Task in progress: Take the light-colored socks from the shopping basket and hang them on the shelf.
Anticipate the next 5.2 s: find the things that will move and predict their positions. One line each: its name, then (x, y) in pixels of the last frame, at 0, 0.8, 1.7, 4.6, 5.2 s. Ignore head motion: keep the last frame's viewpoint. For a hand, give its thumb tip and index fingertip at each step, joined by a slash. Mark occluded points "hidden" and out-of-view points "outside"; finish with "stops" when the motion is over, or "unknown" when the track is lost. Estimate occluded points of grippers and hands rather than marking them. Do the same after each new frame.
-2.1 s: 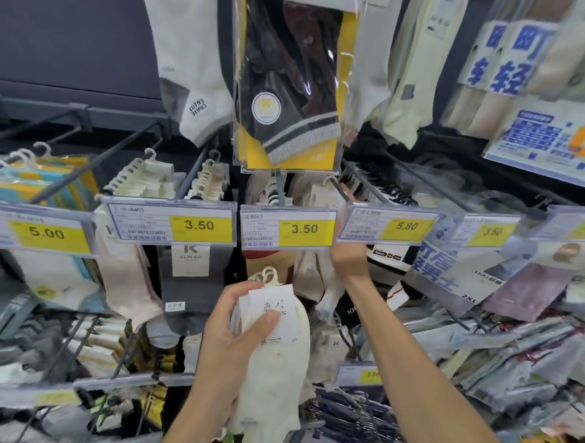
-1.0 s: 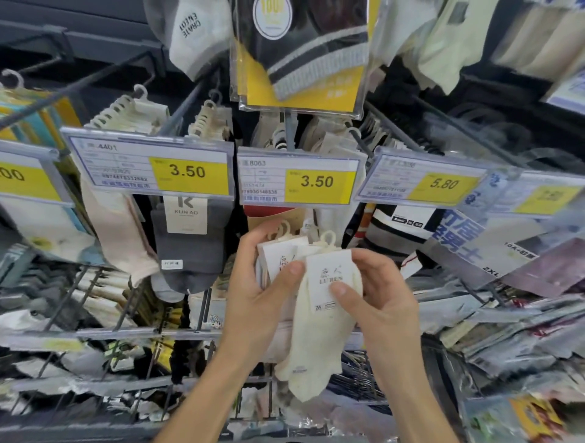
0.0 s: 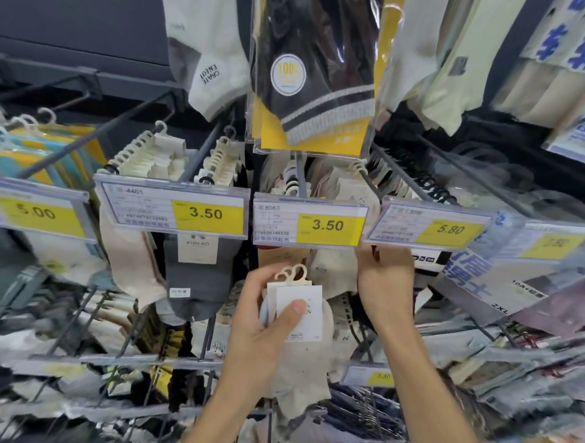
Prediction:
bunch of light-colored socks: (300, 345) (337, 350) (352, 331) (362, 225) hidden
left hand: (303, 300)/(293, 269) (329, 315)/(319, 285) (329, 264)/(341, 262) (356, 260)/(362, 233) outside
right hand: (359, 239)/(363, 244) (350, 325)/(354, 301) (365, 305)/(368, 282) (362, 234)/(363, 208) outside

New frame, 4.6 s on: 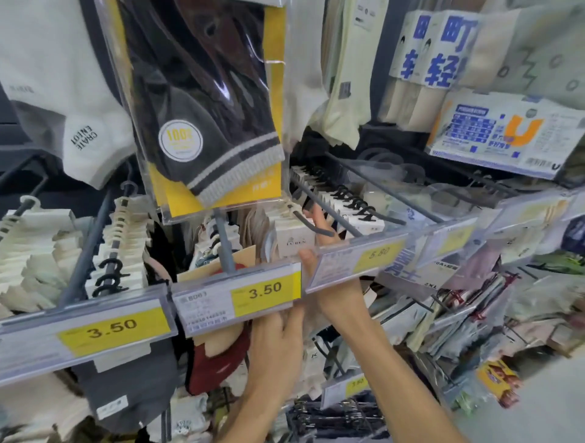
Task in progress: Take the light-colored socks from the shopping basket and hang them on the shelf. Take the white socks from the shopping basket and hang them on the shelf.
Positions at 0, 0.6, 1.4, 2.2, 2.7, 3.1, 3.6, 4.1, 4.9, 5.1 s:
bunch of light-colored socks: (300, 251) hidden hidden hidden hidden (295, 297) (295, 297) (295, 297) hidden hidden
left hand: (303, 290)/(302, 265) outside outside outside outside outside unknown
right hand: (302, 259)/(296, 235) outside outside outside outside outside unknown

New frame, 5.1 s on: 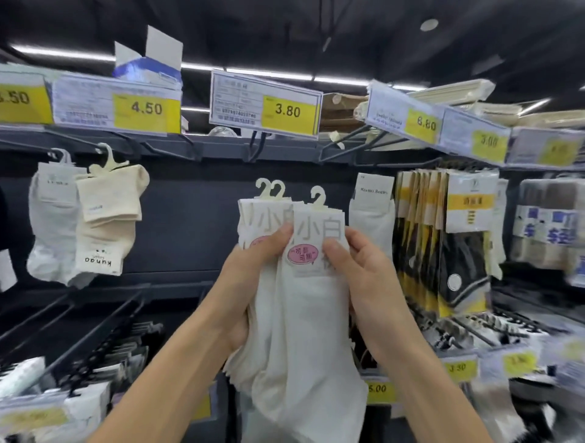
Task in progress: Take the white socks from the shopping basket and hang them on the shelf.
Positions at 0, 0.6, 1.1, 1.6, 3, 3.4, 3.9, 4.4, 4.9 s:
bunch of white socks with pink stickers: (303, 315) (300, 301) (299, 280) (335, 275) (346, 271) (331, 270) (336, 225) (371, 259) hidden
left hand: (295, 227)/(310, 228) (302, 226)/(313, 226) (305, 211)/(314, 209) (318, 197)/(340, 202) (346, 226)/(338, 214) (336, 217)/(329, 208) (336, 307)/(332, 299) (507, 392)/(515, 406) outside
right hand: (324, 241)/(317, 230) (353, 179)/(347, 168) (336, 197)/(333, 180) (346, 207)/(350, 195) (351, 182)/(357, 157) (342, 198)/(341, 176) (357, 177)/(363, 155) (503, 366)/(473, 340) unknown

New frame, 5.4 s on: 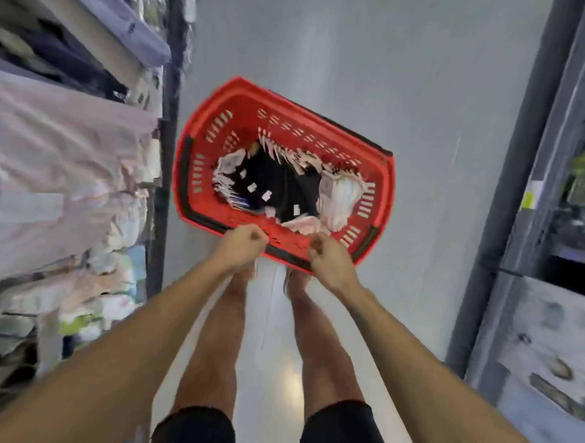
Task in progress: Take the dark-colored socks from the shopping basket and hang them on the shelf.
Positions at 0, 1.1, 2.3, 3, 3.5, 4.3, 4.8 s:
bunch of dark socks: (283, 183) (292, 176) (291, 186) (198, 188) hidden hidden hidden
left hand: (263, 245)/(267, 248) (299, 174)/(277, 169) (284, 165)/(277, 171) (152, 160)/(155, 106) unknown
right hand: (311, 252)/(305, 245) (297, 186)/(318, 164) (295, 161)/(294, 152) (155, 121)/(141, 51) unknown

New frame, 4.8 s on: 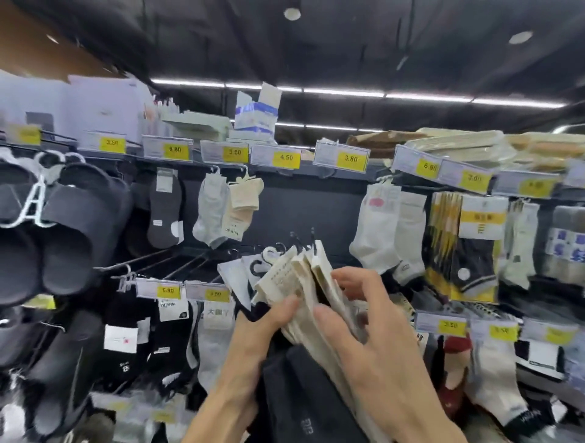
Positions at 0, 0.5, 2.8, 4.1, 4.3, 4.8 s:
bunch of dark socks: (302, 365) (344, 312) (388, 294) (385, 287) (387, 287) (380, 293)
white Kunao socks: (336, 301) (379, 276) (437, 280) (423, 287) (427, 289) (441, 284)
light gray Kunao socks: hidden (345, 276) (381, 258) (383, 253) (387, 256) (390, 275)
left hand: (303, 299)/(302, 276) (336, 267)/(323, 247) (392, 258)/(376, 250) (393, 258)/(385, 249) (396, 264)/(388, 247) (379, 260)/(371, 248)
right hand: (319, 320)/(326, 278) (378, 249)/(367, 235) (431, 248)/(423, 242) (419, 262)/(419, 247) (424, 261)/(423, 250) (444, 244)/(451, 230)

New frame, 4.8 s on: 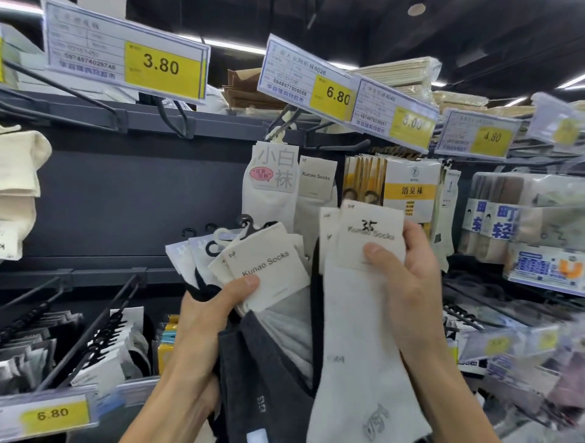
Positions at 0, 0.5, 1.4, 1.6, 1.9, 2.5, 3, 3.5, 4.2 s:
bunch of dark socks: (261, 352) (254, 353) (262, 356) (266, 357) (267, 353) (280, 352) (280, 349) (269, 343) (270, 340)
white Kunao socks: (364, 320) (347, 233) (325, 201) stops
light gray Kunao socks: (279, 311) (299, 336) (339, 330) (334, 332) (342, 325) (303, 272) (301, 288) (346, 309) (339, 228)
left hand: (255, 288)/(248, 259) (243, 295)/(240, 260) (262, 286)/(256, 253) (275, 283)/(272, 253) (270, 283)/(266, 251) (274, 275)/(260, 248) (269, 271)/(252, 241) (260, 292)/(255, 267) (252, 287)/(252, 266)
right hand: (366, 245)/(375, 219) (348, 185)/(364, 150) (300, 280)/(312, 243) (300, 290)/(303, 248) (308, 286)/(315, 255) (280, 276)/(296, 224) (308, 267)/(302, 207) (336, 236)/(357, 195) (338, 184)/(342, 158)

